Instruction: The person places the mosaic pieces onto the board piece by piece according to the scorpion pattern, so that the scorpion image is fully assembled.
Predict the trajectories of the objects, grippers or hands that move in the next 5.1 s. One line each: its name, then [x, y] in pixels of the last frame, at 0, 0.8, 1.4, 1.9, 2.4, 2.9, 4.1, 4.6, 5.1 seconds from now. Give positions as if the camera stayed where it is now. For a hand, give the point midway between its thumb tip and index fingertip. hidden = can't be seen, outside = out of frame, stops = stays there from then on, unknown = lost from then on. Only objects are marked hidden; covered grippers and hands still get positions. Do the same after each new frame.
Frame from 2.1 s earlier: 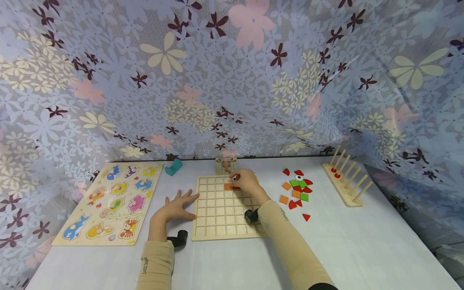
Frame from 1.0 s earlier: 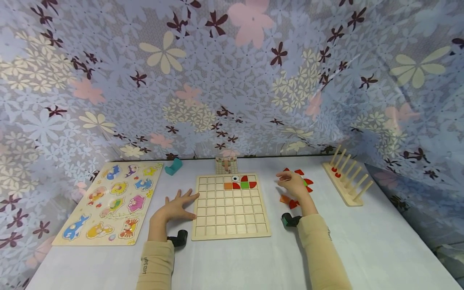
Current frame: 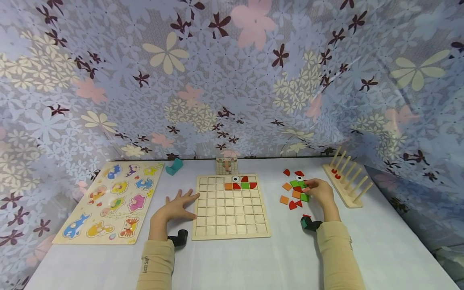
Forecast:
red quarter-circle mosaic piece: [307, 190] [291, 179] [265, 179] [244, 176] [223, 183] [220, 187] stops
right hand: [310, 187] [291, 179] [269, 177] [249, 176] [231, 180] [226, 183] [229, 182] [252, 180] [275, 180]

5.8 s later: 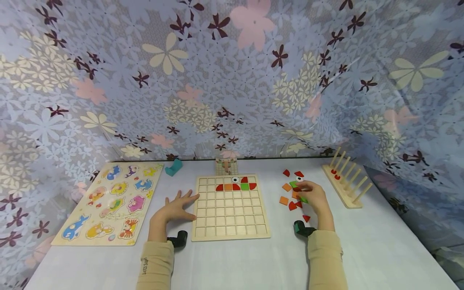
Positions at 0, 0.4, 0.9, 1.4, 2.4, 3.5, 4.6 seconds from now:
green square mosaic piece: [304, 199] [304, 198] [304, 196] [295, 185] [261, 179] [211, 183] [211, 188]
right hand: [302, 188] [308, 194] [307, 193] [299, 183] [265, 176] [216, 181] [217, 186]

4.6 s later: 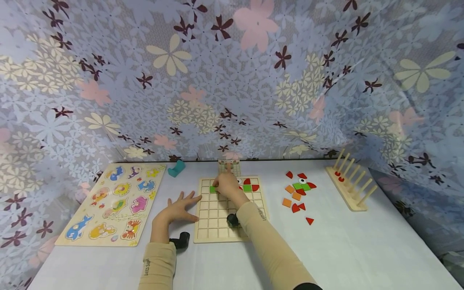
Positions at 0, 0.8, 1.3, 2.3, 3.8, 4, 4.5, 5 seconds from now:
red quarter-circle mosaic piece: [301, 193] [301, 193] [301, 193] [300, 191] [294, 182] [289, 181] [283, 180] [266, 176]
right hand: [220, 187] [242, 178] [271, 178] [304, 190] [299, 181] [295, 179] [286, 180] [273, 176]

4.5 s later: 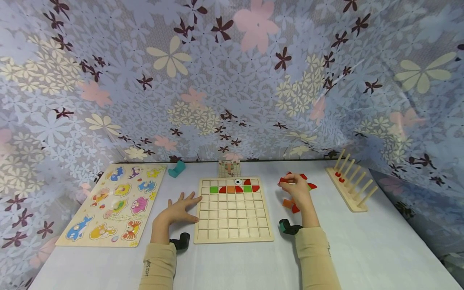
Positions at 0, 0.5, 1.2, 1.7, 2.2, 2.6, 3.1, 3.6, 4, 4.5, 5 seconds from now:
red quarter-circle mosaic piece: [283, 181] [266, 177] [218, 180] [213, 183] stops
red quarter-circle mosaic piece: [289, 173] [289, 173] [289, 173] [289, 173] [289, 173] [289, 173] [289, 173] [289, 173] [282, 173] [273, 172] [265, 172]
right hand: [287, 180] [273, 176] [224, 178] [220, 181] [220, 181] [224, 177] [249, 170] [272, 170] [286, 174] [286, 175] [265, 173]

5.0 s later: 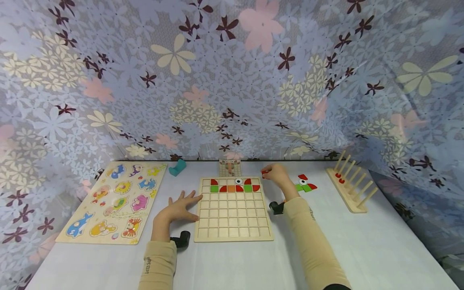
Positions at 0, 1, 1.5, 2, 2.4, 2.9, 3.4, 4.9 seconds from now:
red quarter-circle mosaic piece: [265, 172] [208, 186] [206, 189] stops
white eye mosaic piece: [303, 182] [303, 182] [303, 182] [303, 182] [303, 182] [303, 182] hidden [262, 172]
right hand: [266, 173] [215, 184] [212, 186] [217, 186] [228, 179] [262, 172] [293, 175] [265, 169]

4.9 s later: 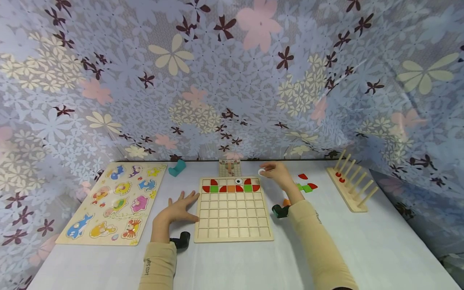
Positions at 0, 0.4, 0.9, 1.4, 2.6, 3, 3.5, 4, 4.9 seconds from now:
white eye mosaic piece: [262, 172] [236, 175] [223, 181] stops
right hand: [265, 169] [239, 173] [229, 178] [227, 178] [243, 177] [265, 179] [291, 184] [304, 190] [300, 186]

